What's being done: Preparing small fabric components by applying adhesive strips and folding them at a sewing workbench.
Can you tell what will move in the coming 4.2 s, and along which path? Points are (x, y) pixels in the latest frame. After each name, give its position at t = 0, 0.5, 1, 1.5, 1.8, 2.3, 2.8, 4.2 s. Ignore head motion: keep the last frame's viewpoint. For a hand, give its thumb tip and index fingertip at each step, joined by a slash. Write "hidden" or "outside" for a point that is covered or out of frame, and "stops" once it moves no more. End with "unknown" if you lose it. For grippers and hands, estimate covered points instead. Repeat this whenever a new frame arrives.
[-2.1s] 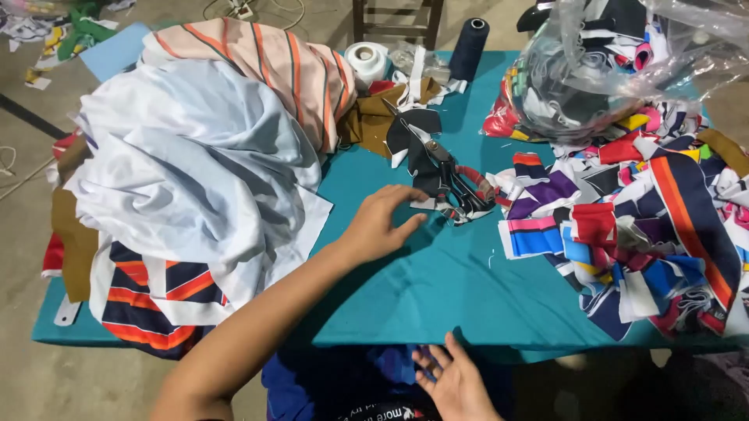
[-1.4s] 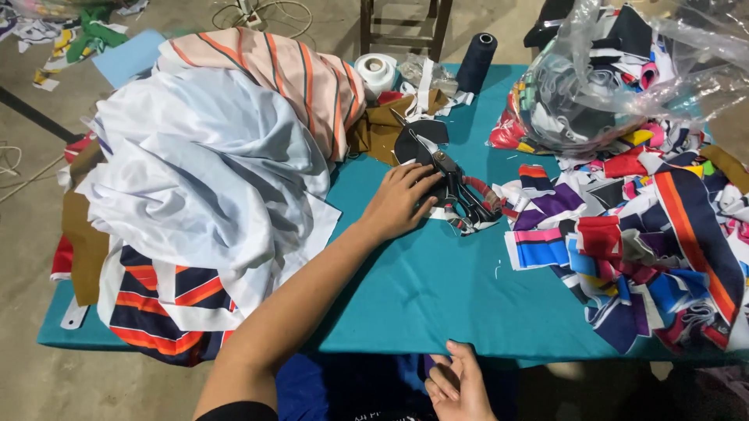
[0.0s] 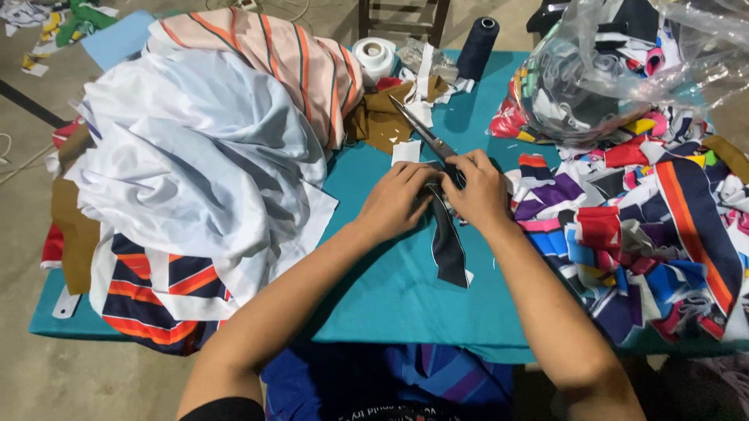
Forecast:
black and white fabric strip: (445, 232) (438, 225) (438, 229) (441, 225) (440, 222) (434, 214) (443, 210) (382, 184)
left hand: (432, 198)/(437, 179) (421, 194)/(420, 189) (420, 187)/(424, 182) (431, 189)/(423, 196) (423, 179)/(416, 197) (424, 194)/(433, 169) (456, 270)/(454, 261) (353, 150)/(335, 129)
right hand: (446, 173)/(449, 161) (446, 164)/(445, 162) (425, 191)/(427, 193) (455, 195)/(447, 191) (450, 195)/(433, 154) (440, 181)/(425, 166) (451, 168)/(442, 153) (423, 185)/(412, 161)

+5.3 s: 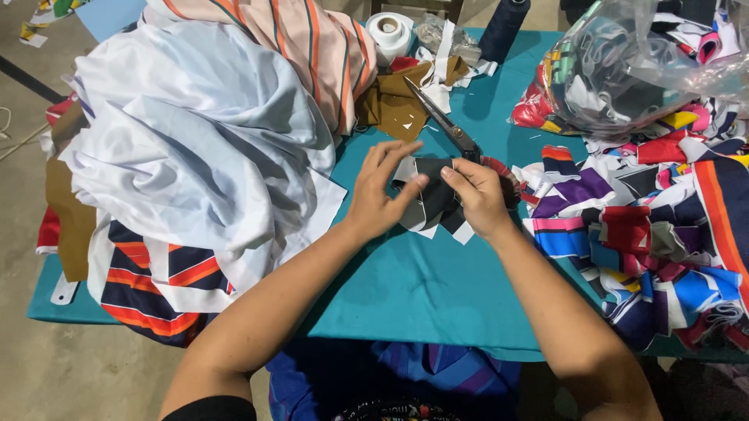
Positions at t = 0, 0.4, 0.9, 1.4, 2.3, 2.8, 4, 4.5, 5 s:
black and white fabric strip: (434, 191) (427, 199) (416, 198) (442, 202) (438, 206) (435, 209) (426, 213) (417, 209) (422, 207)
large tailor's scissors: (463, 143) (463, 143) (463, 143) (463, 143) (462, 140) (479, 144) (471, 145) stops
left hand: (426, 176)/(422, 145) (424, 180)/(424, 176) (399, 159)/(405, 155) (438, 208)/(436, 186) (425, 199)/(436, 179) (425, 196)/(434, 179) (423, 187)/(430, 177) (414, 177)/(422, 167) (411, 174)/(420, 167)
right hand: (449, 174)/(440, 179) (437, 182)/(430, 187) (439, 208)/(428, 201) (490, 157)/(486, 110) (466, 162)/(468, 134) (480, 164)/(490, 133) (463, 177)/(455, 159) (455, 183)/(436, 180) (471, 172)/(446, 149)

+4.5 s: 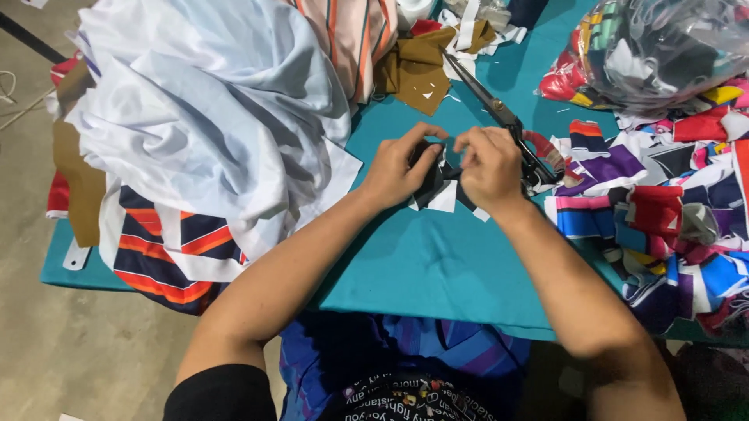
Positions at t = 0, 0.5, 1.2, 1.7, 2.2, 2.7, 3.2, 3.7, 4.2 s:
black and white fabric strip: (438, 184) (443, 181) (445, 170) (442, 194) (424, 182) (436, 181) (421, 185) (417, 158) (446, 184)
left hand: (436, 149)/(446, 138) (433, 146)/(443, 138) (470, 210)/(457, 208) (449, 165)/(456, 161) (420, 129)/(434, 113) (427, 136)/(432, 125) (424, 133)/(432, 121) (394, 108)/(399, 102) (438, 140)/(440, 102)
right hand: (477, 158)/(458, 154) (497, 145)/(472, 119) (499, 132)/(494, 121) (448, 164)/(454, 107) (431, 163)/(425, 143) (490, 168)/(466, 143) (431, 163)/(438, 139) (428, 164)/(419, 167) (437, 163)/(423, 168)

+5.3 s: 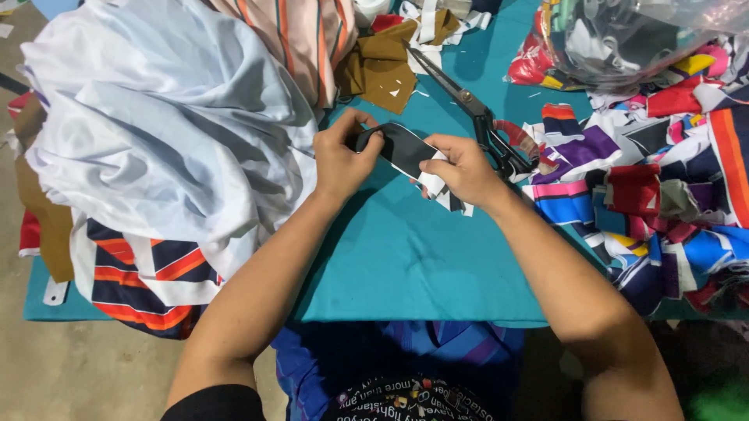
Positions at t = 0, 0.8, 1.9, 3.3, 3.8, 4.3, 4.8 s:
black and white fabric strip: (410, 154) (434, 184) (407, 178) (412, 366) (423, 239) (421, 228) (418, 234)
left hand: (374, 133)/(374, 130) (413, 191)/(435, 125) (404, 163)/(395, 170) (404, 362)/(391, 370) (396, 240)/(405, 224) (332, 174)/(343, 166) (298, 92)/(314, 92)
right hand: (420, 167)/(409, 165) (421, 172)/(419, 174) (429, 175)/(413, 152) (518, 119)/(511, 109) (434, 218)/(427, 200) (432, 195)/(421, 182) (438, 215)/(431, 200)

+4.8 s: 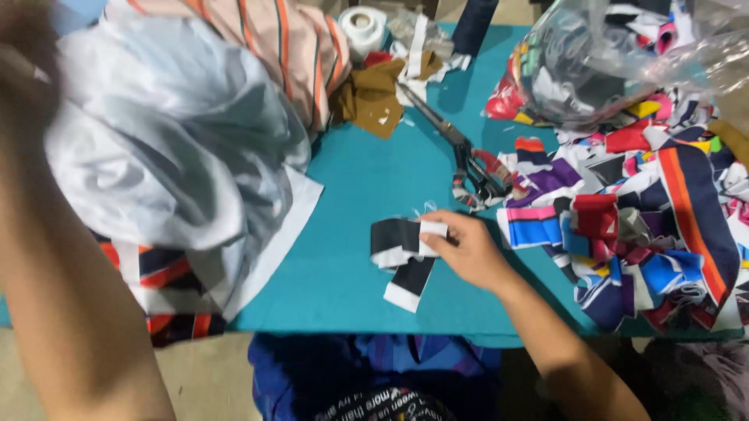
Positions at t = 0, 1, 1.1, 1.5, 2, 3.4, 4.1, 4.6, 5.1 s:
black and white fabric strip: (406, 251) (395, 243) (395, 248) (396, 247) (392, 231) (377, 214) (388, 211) (381, 200) (351, 213)
left hand: (306, 115)/(320, 116) (397, 229)/(402, 225) (395, 223)/(398, 223) (401, 221)/(390, 219) (397, 203)/(418, 186) (381, 201)/(389, 207) (386, 204)/(388, 210) (380, 195)/(384, 201) (340, 207)/(336, 208)
right hand: (426, 234)/(420, 221) (608, 307)/(608, 279) (477, 249)/(490, 210) (479, 131)/(480, 132) (408, 191)/(394, 171) (430, 198)/(430, 188) (441, 173)/(456, 178) (415, 195)/(420, 200) (422, 192)/(415, 194)

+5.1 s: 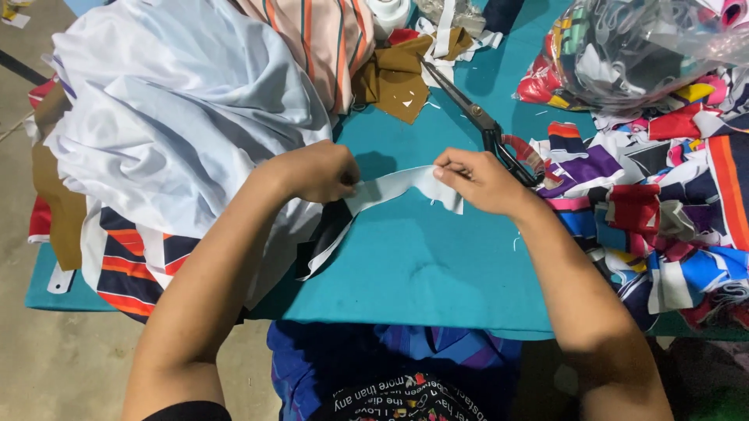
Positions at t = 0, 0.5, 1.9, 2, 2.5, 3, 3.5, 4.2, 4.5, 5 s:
black and white fabric strip: (365, 196) (385, 177) (388, 200) (395, 203) (399, 204) (399, 207) (404, 213) (429, 197) (425, 213) (444, 175)
left hand: (354, 191)/(349, 192) (367, 171)/(366, 170) (391, 160)/(396, 163) (409, 162)/(415, 173) (421, 165)/(427, 174) (426, 172)/(426, 166) (427, 180)/(430, 150) (423, 204)/(429, 195) (426, 209)/(422, 217) (399, 228)/(396, 242)
right hand: (439, 175)/(431, 177) (440, 168)/(435, 169) (440, 172)/(432, 166) (445, 171)/(440, 160) (448, 164)/(448, 151) (439, 175)/(437, 166) (451, 155)/(448, 149) (483, 135)/(479, 133) (494, 191)/(488, 188) (521, 119)/(519, 114)

